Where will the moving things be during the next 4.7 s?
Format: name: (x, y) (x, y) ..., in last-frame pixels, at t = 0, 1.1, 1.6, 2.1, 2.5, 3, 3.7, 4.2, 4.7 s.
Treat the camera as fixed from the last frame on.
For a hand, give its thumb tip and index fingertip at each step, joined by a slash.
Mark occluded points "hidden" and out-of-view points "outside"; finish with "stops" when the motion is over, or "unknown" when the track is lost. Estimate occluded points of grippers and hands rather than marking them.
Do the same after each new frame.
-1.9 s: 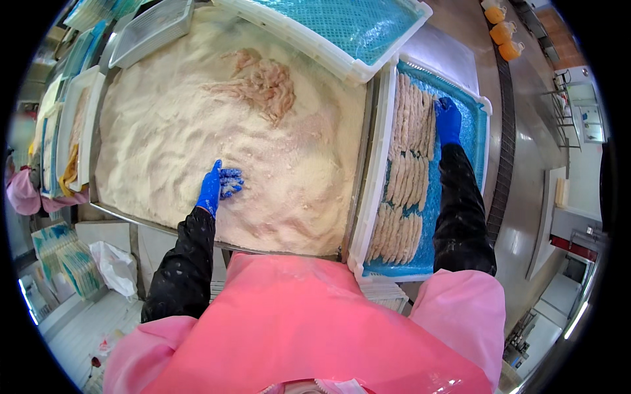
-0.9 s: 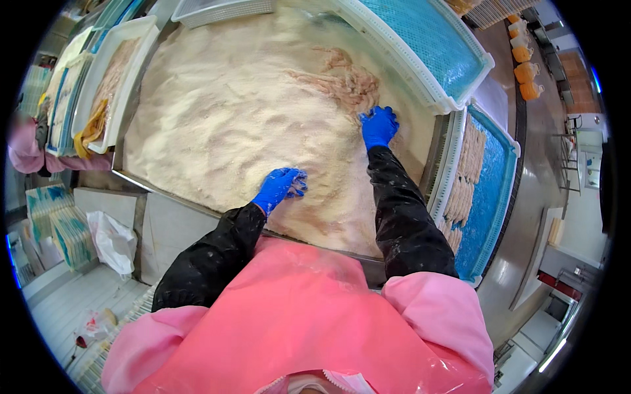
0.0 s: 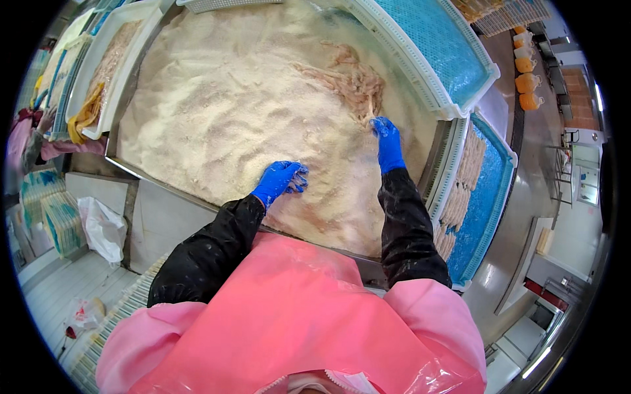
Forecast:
pale meat strip: (372, 108) (333, 179) (330, 181) (327, 184) (362, 187) (484, 160) (484, 168) stops
pale meat strip: hidden hidden hidden hidden hidden hidden hidden (368, 111) (353, 152)
left hand: (300, 165)/(306, 173) (312, 151)/(322, 139) (307, 149)/(323, 153) (324, 162)/(347, 174) (323, 165)/(338, 180) (315, 161)/(324, 176) (320, 171)/(326, 180) (305, 167)/(314, 178) (306, 168)/(315, 177)
right hand: (375, 121)/(372, 121) (350, 204)/(354, 193) (340, 173)/(359, 159) (316, 188)/(330, 168) (378, 196)/(369, 189) (483, 164)/(484, 162) (433, 157)/(433, 143) (356, 121)/(362, 115) (337, 187)/(336, 177)

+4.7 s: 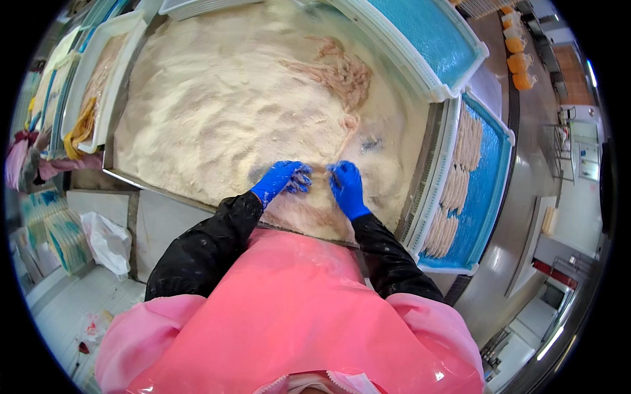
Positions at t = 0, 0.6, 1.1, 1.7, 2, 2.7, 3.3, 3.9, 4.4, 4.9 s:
pale meat strip: (345, 141) (345, 132) (351, 152) (360, 178) (490, 178) (478, 144) stops
pale meat strip: hidden hidden hidden hidden hidden hidden hidden (359, 114) (353, 120) (316, 189)
left hand: (299, 161)/(309, 170) (329, 139)/(337, 140) (329, 155)/(345, 158) (323, 167)/(336, 182) (305, 155)/(316, 166) (306, 155)/(315, 166) (310, 157)/(319, 168) (286, 162)/(298, 168) (291, 159)/(305, 167) (297, 154)/(295, 141)
right hand: (333, 178)/(330, 168) (336, 155)/(353, 142) (322, 170)/(334, 152) (371, 189)/(363, 187) (487, 181)/(482, 177) (480, 120)/(481, 121) (481, 160)/(483, 159) (353, 124)/(357, 119) (353, 128)/(351, 126) (339, 185)/(349, 167)

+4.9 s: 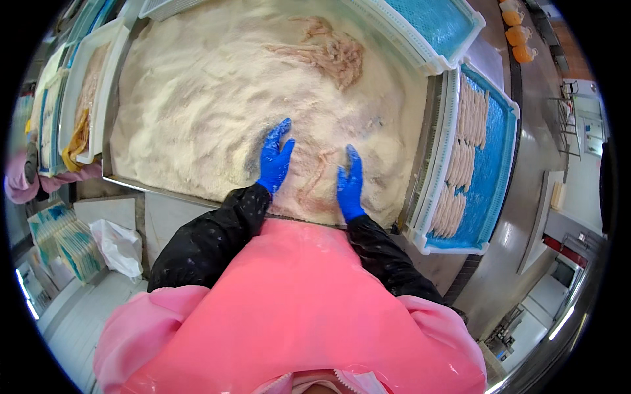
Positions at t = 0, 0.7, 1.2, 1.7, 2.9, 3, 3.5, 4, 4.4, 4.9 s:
pale meat strip: (317, 174) (320, 166) (322, 161) (506, 124) (489, 120) stops
pale meat strip: hidden hidden hidden hidden hidden (355, 75) (342, 81) (329, 145) (334, 150) (339, 156)
left hand: (293, 140)/(290, 126) (305, 147)/(328, 148) (311, 153)/(333, 167) (306, 149)/(315, 168) (299, 159)/(310, 165) (289, 158)/(300, 160) (280, 150)/(295, 150) (312, 113)/(312, 99) (314, 134)/(332, 135) (322, 142)/(341, 154)
right hand: (339, 168)/(348, 149) (313, 160)/(323, 139) (343, 175)/(339, 170) (500, 129)/(500, 127) (346, 98)/(352, 89) (349, 83)/(361, 82) (350, 97)/(347, 101) (359, 148)/(367, 136) (327, 142)/(345, 127) (353, 158)/(348, 157)

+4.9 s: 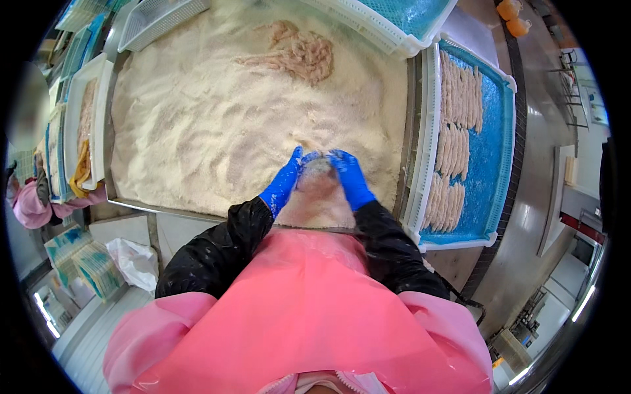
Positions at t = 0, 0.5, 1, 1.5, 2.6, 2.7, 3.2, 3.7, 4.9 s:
pale meat strip: (317, 158) (498, 98) (476, 98) stops
pale meat strip: hidden hidden hidden hidden hidden hidden (306, 51) (298, 159) (325, 157)
left hand: (297, 147)/(320, 156) (278, 140)/(296, 159) (278, 138)/(296, 158) (284, 142)/(300, 158) (280, 159)/(293, 166) (279, 159)/(292, 165) (281, 159)/(292, 164) (266, 129)/(266, 114) (289, 143)/(312, 151)
right hand: (333, 157)/(329, 157) (503, 108)/(500, 108) (486, 82)/(483, 81) (450, 97)/(448, 85) (295, 70)/(297, 61) (291, 68)/(294, 60) (309, 51)/(310, 47) (327, 148)/(329, 129) (341, 157)/(335, 153)

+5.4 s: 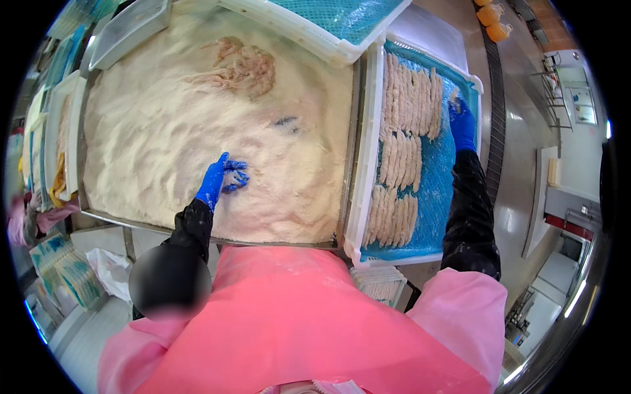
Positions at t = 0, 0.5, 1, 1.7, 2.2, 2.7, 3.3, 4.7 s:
pale meat strip: (455, 98) (446, 106) (440, 104) (440, 104) (440, 104) (440, 104) (440, 104) hidden
pale meat strip: hidden hidden hidden (215, 75) (238, 164) (237, 169) (235, 177) (445, 105)
left hand: (227, 153)/(244, 167) (230, 151)/(247, 165) (216, 170)/(228, 172) (219, 173)/(229, 176) (206, 156)/(211, 149) (223, 156)/(238, 154) (227, 158)/(251, 156) (233, 155)/(246, 172)
right hand: (453, 104)/(456, 101) (454, 106)/(456, 98) (252, 131)/(252, 117) (238, 74)/(241, 69) (256, 189)/(261, 182) (254, 157)/(265, 140) (250, 170)/(255, 155) (453, 111)/(454, 108)

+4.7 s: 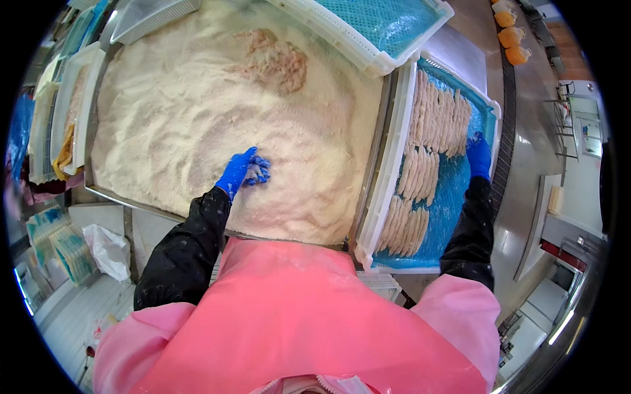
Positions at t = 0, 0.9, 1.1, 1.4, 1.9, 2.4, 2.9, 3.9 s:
pale meat strip: hidden hidden (258, 63) (263, 84) (265, 161) (264, 163) (254, 177) (450, 190)
left hand: (255, 148)/(265, 166) (238, 166)/(248, 171) (240, 165)/(251, 169) (238, 165)/(249, 168) (238, 137)/(240, 125) (249, 149)/(263, 145) (246, 156)/(270, 152) (232, 147)/(247, 165)
right hand: (470, 132)/(470, 129) (247, 65)/(246, 59) (253, 69)/(255, 62) (264, 97)/(265, 92) (289, 177)/(286, 159) (272, 155)/(285, 137) (244, 173)/(248, 150) (471, 187)/(461, 183)

